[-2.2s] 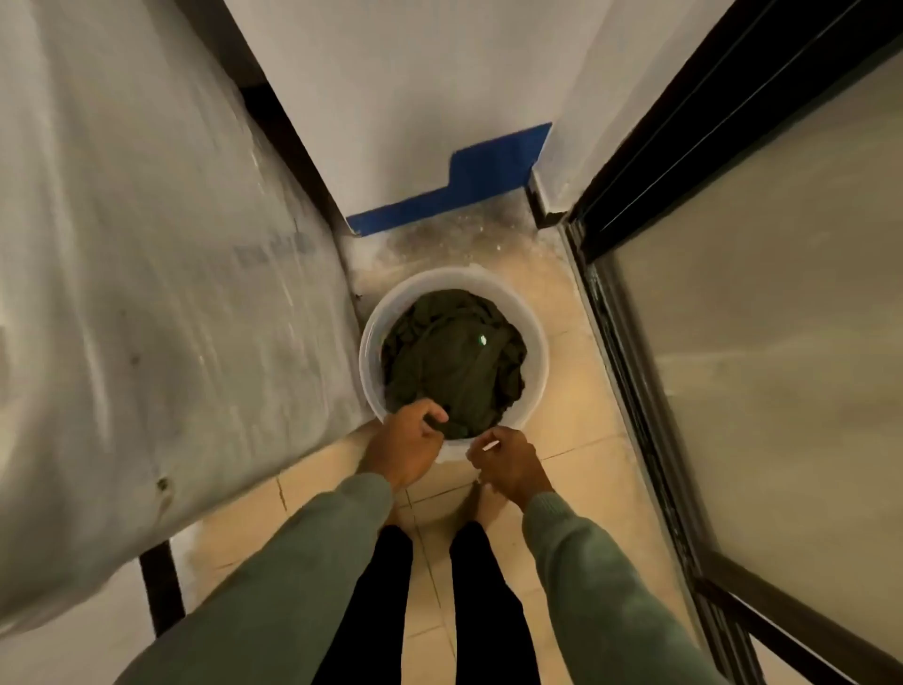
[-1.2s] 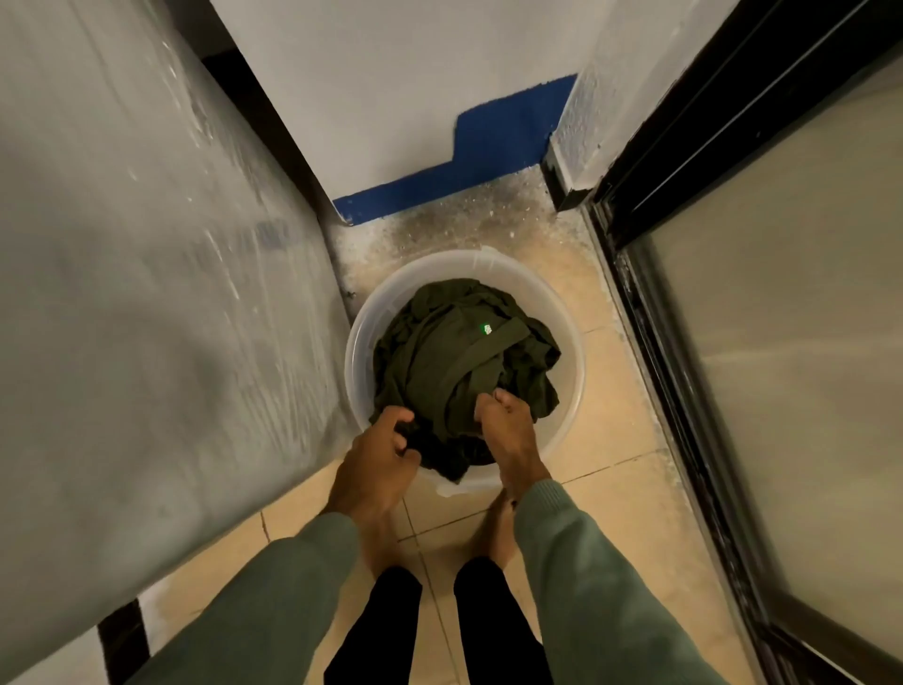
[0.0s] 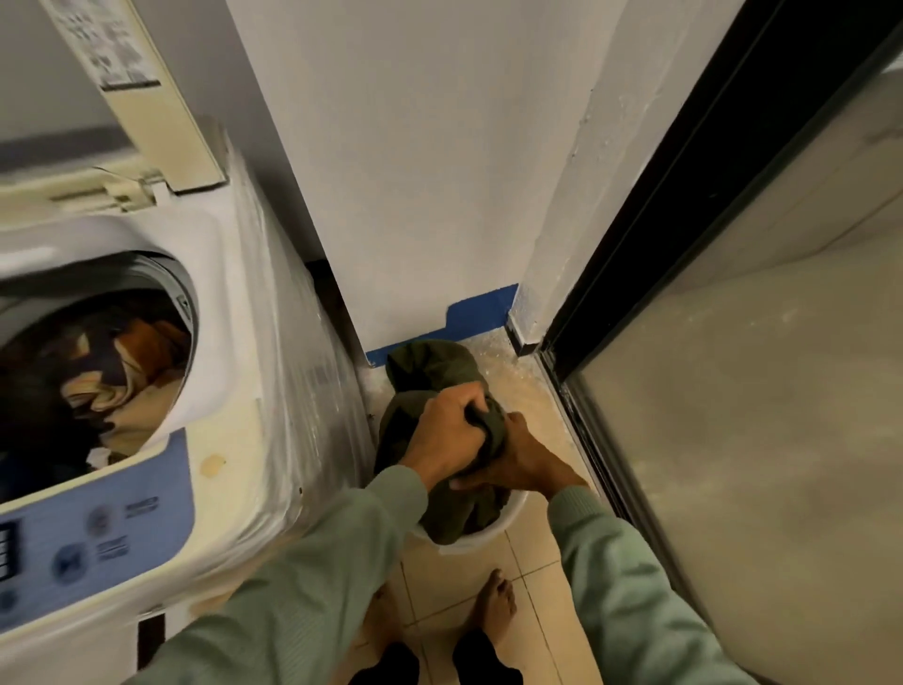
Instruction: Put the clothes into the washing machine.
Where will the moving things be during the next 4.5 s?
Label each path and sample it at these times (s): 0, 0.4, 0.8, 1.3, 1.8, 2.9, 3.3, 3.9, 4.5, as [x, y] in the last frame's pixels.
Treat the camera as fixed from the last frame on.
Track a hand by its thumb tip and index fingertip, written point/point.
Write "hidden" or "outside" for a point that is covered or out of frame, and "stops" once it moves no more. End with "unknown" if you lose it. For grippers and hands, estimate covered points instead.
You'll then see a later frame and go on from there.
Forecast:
olive green cloth: [440, 431] [445, 416] [479, 317] [499, 276] [568, 123] [556, 93] [525, 101] [604, 54] [606, 8]
left hand: [478, 422]/[488, 418] [411, 374]/[426, 286] [453, 319]/[447, 274] outside unknown
right hand: [456, 479]/[468, 409] [526, 336]/[524, 343] [526, 9]/[546, 23] outside outside unknown

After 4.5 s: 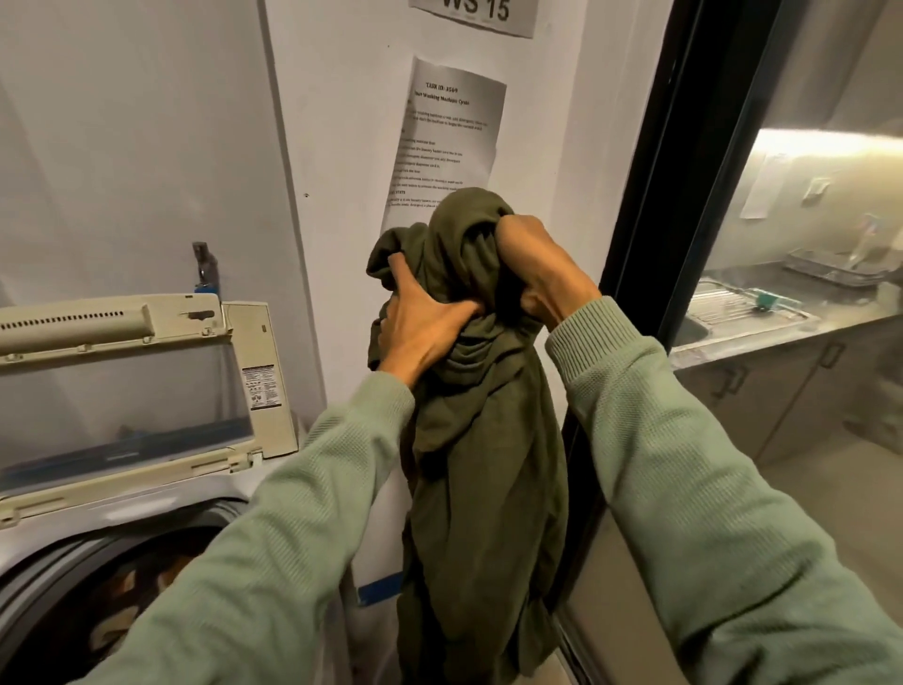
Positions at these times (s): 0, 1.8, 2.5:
olive green cloth: [480, 417] [414, 391] [442, 356]
left hand: [484, 302]/[407, 247] [332, 251]/[366, 247] [424, 363]/[434, 355]
right hand: [498, 237]/[476, 235] [469, 400]/[476, 409] [521, 271]/[535, 269]

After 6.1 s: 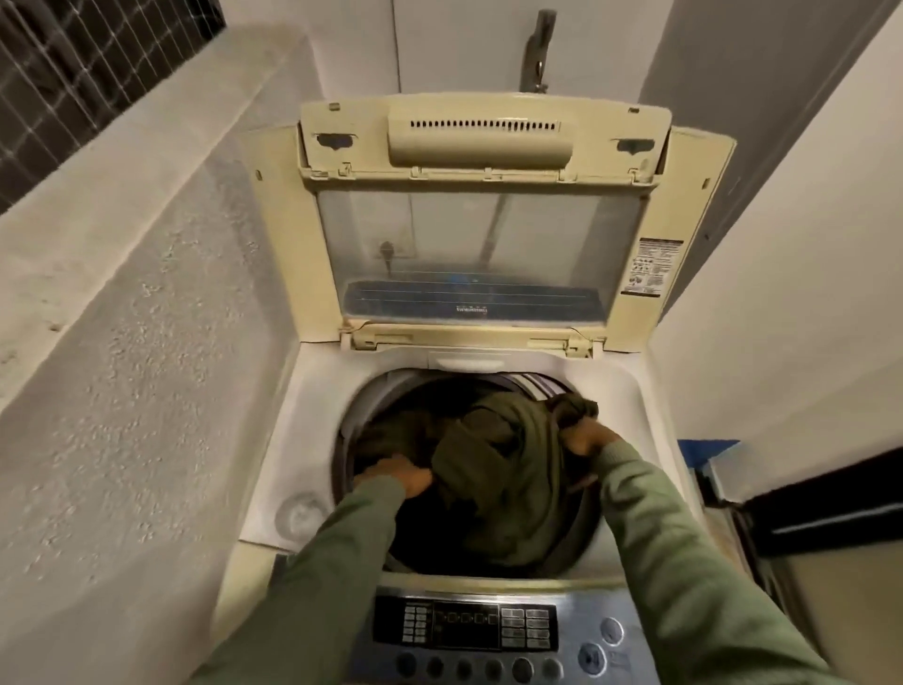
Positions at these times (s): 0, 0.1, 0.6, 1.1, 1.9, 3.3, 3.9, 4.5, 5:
olive green cloth: [494, 473] [477, 474] [454, 464] [462, 461] [491, 498] stops
dark brown shirt: [751, 636] [751, 636] [751, 636] [751, 636] [751, 636] [751, 636] [751, 636] [691, 611] [725, 619]
left hand: [429, 471]/[401, 469] [410, 461]/[391, 462] [447, 533]/[459, 492] [442, 496]/[453, 482] [489, 519]/[507, 511] [762, 675]/[773, 671] [662, 658]/[658, 637] [636, 640]/[635, 621] [657, 642]/[653, 621]
right hand: [551, 440]/[554, 447] [520, 419]/[534, 427] [461, 480]/[474, 450] [492, 476]/[504, 458] [533, 504]/[530, 495] outside [685, 671]/[683, 666] [666, 628]/[652, 587] [697, 624]/[699, 619]

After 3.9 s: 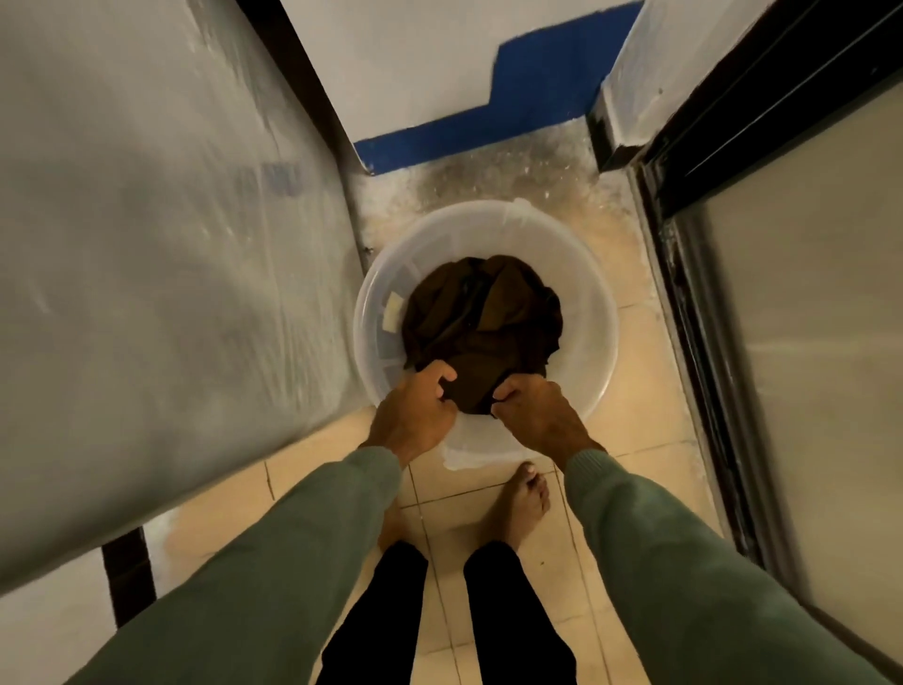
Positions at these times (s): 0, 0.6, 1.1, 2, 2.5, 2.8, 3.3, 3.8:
dark brown shirt: [483, 328] [479, 329] [481, 330] [580, 575] hidden hidden hidden hidden
left hand: [452, 399]/[453, 370] [455, 375]/[459, 351] [460, 375]/[462, 348] unknown
right hand: [494, 404]/[496, 396] [506, 346]/[489, 300] [528, 332]/[535, 324] unknown

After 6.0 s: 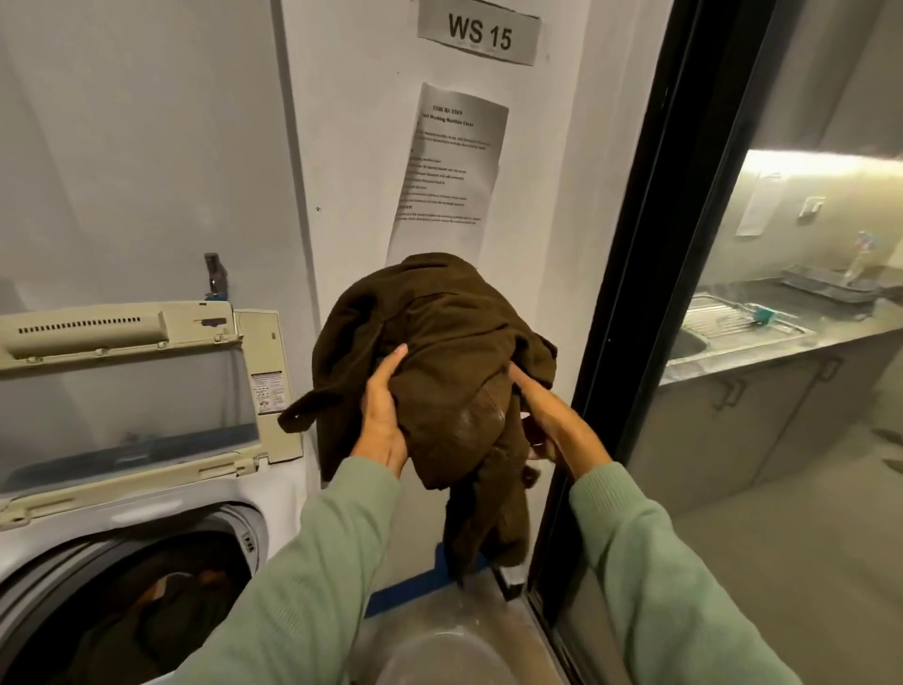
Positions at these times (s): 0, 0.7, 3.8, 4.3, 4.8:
dark brown shirt: [437, 381] [439, 396] [127, 604] [127, 611] [159, 595]
left hand: [412, 345]/[418, 354] [401, 341]/[415, 342] [4, 614]/[13, 612] [60, 572]/[94, 560] [68, 659]/[98, 597]
right hand: [498, 362]/[490, 391] [501, 367]/[507, 372] [178, 577]/[186, 569] [157, 553]/[207, 536] [101, 658]/[180, 560]

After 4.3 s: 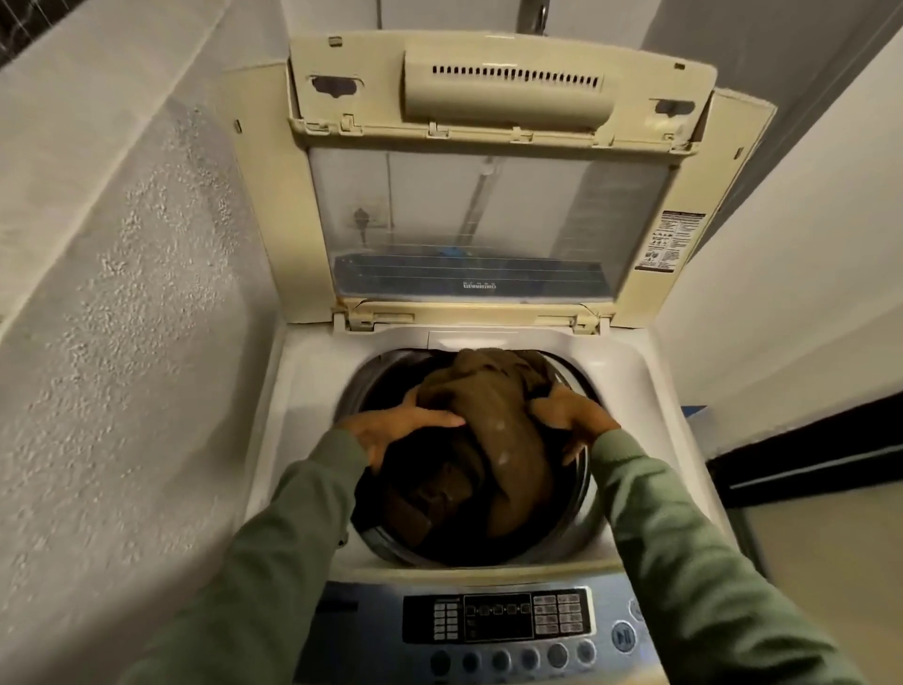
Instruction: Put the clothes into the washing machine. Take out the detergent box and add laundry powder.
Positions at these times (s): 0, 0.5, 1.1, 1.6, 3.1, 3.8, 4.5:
dark brown shirt: [473, 445] [471, 422] [474, 418] [466, 423] stops
left hand: [465, 422]/[445, 390] [429, 472]/[425, 411] [438, 504]/[453, 442] [421, 496]/[444, 444] [444, 342]/[439, 356] [432, 321]/[453, 341] [437, 323]/[439, 343]
right hand: [518, 409]/[543, 393] [456, 480]/[494, 397] [493, 470]/[492, 395] [514, 453]/[507, 407] [494, 341]/[506, 364] [506, 320]/[492, 337] [505, 321]/[490, 346]

